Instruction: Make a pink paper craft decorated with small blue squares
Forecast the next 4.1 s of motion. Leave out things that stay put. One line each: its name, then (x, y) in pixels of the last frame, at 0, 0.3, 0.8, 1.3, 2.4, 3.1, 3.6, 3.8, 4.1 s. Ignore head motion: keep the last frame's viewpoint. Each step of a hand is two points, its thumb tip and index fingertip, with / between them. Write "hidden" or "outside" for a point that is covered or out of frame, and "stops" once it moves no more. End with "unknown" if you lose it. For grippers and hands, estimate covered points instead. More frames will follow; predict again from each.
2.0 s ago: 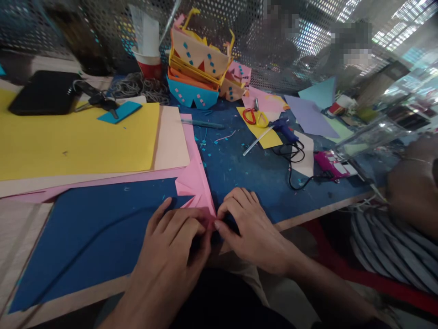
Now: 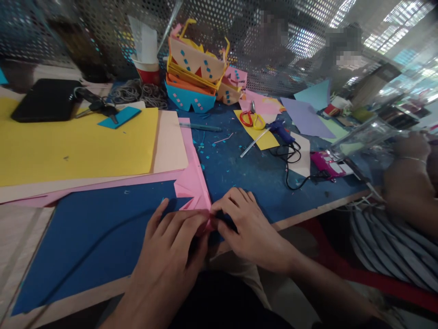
scissors with red and yellow handles: (252, 117) (252, 117) (252, 117) (252, 117) (252, 117) (252, 117) (249, 116) (252, 117) (278, 103)
left hand: (202, 226)/(210, 222) (202, 227)/(210, 221) (202, 227)/(212, 209) (199, 228)/(211, 214) (196, 225)/(210, 205) (189, 226)/(213, 210) stops
right hand: (219, 217)/(212, 217) (219, 218)/(211, 215) (219, 221)/(214, 215) (221, 221)/(213, 215) (220, 219)/(214, 212) (255, 128)/(250, 131) (247, 114)/(253, 111) (250, 115)/(258, 112) (270, 102)/(273, 114)

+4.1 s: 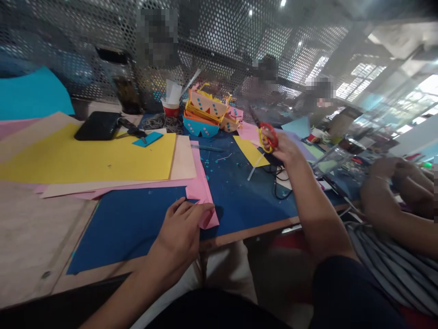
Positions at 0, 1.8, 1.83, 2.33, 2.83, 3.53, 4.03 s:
scissors with red and yellow handles: (264, 133) (242, 201) (243, 201) (239, 202) (235, 201) (239, 205) (231, 207)
left hand: (194, 222)/(215, 210) (200, 225)/(216, 213) (199, 225)/(215, 213) (202, 225)/(215, 219) (205, 229)/(218, 224) (204, 234)/(220, 227) (202, 232)/(215, 231)
right hand: (258, 132)/(261, 140) (224, 206)/(225, 210) (224, 206)/(225, 210) (222, 208)/(221, 216) (219, 208)/(216, 217) (215, 210)/(214, 220) (209, 214)/(210, 225)

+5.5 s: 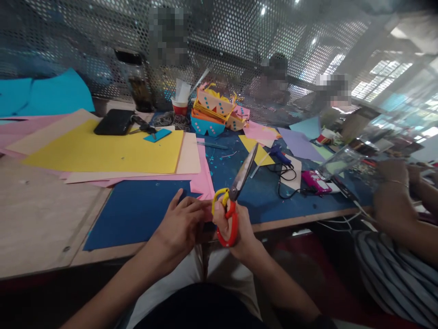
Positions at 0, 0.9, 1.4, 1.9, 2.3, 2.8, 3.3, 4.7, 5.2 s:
folded pink paper glasses: (204, 187) (205, 185) (205, 187) (207, 189) (205, 186) (207, 195) (195, 199) (188, 194) (189, 196)
scissors with red and yellow handles: (232, 197) (236, 193) (256, 181) (257, 185) (257, 185) (261, 185) (241, 167) (247, 173) (247, 173)
left hand: (199, 220)/(213, 220) (198, 219)/(210, 220) (194, 220)/(202, 228) (205, 212)/(213, 204) (209, 212)/(217, 197) (194, 219)/(201, 226) (162, 226)/(173, 230) (156, 218)/(159, 215) (159, 221)/(163, 216)
right hand: (214, 202)/(216, 213) (220, 200)/(221, 214) (240, 185)/(238, 205) (244, 187)/(242, 204) (242, 189)/(242, 208) (245, 188)/(244, 200) (239, 171)/(247, 171) unknown

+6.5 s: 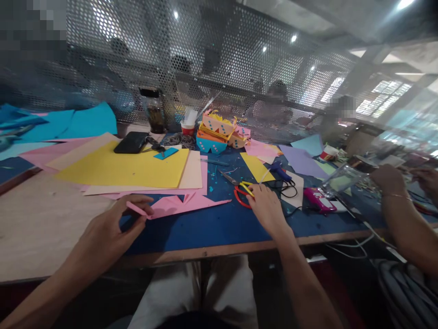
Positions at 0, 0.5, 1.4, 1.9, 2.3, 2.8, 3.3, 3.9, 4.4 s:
folded pink paper glasses: (183, 205) (186, 204) (200, 213) (203, 212) (205, 212) (204, 211) stops
left hand: (147, 213)/(147, 204) (154, 198)/(152, 188) (190, 180)/(188, 170) (188, 183)/(193, 179) (186, 228)/(199, 233) (184, 236)/(198, 235) (184, 239)/(199, 238) (182, 239)/(197, 240) (184, 242)/(198, 242)
right hand: (250, 195)/(248, 189) (219, 224)/(216, 214) (209, 258)/(204, 244) (205, 249)/(201, 240) (204, 251)/(200, 241) (203, 247)/(199, 240) (201, 244)/(199, 241) (196, 234)/(204, 235) (196, 230)/(205, 232)

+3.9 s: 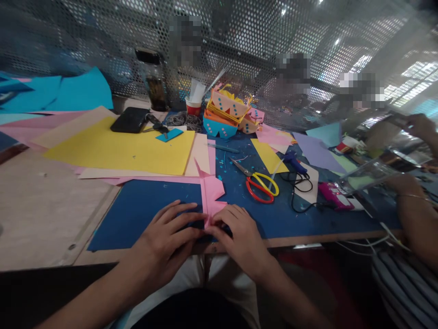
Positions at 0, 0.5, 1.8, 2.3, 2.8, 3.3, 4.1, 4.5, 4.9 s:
scissors with red and yellow handles: (255, 181) (255, 181) (255, 181) (255, 181) (250, 178) (255, 175) (247, 211) (237, 209) (238, 208)
left hand: (189, 232)/(206, 234) (191, 235)/(206, 236) (192, 237)/(207, 230) (193, 235)/(210, 222) stops
right hand: (204, 228)/(212, 229) (204, 223)/(213, 226) (207, 226)/(209, 226) (206, 228)/(210, 225) (255, 181)/(256, 176) (256, 180)/(262, 173) (230, 210)/(224, 229) (221, 210)/(219, 220) (218, 209)/(218, 221)

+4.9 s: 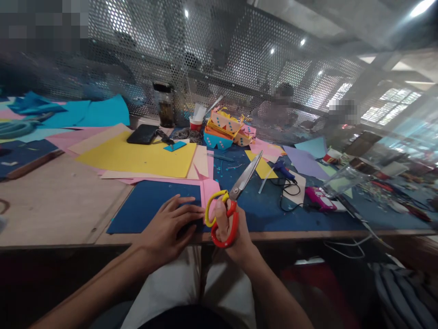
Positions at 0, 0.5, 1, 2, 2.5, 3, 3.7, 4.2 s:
scissors with red and yellow handles: (230, 199) (227, 201) (223, 203) (226, 203) (233, 202) (235, 202) (239, 205) (231, 205)
right hand: (214, 200)/(214, 212) (212, 202)/(211, 213) (210, 206)/(209, 216) (211, 207)/(209, 214) (218, 204)/(217, 211) (222, 204)/(219, 214) (223, 206)/(219, 212) (211, 207)/(209, 213)

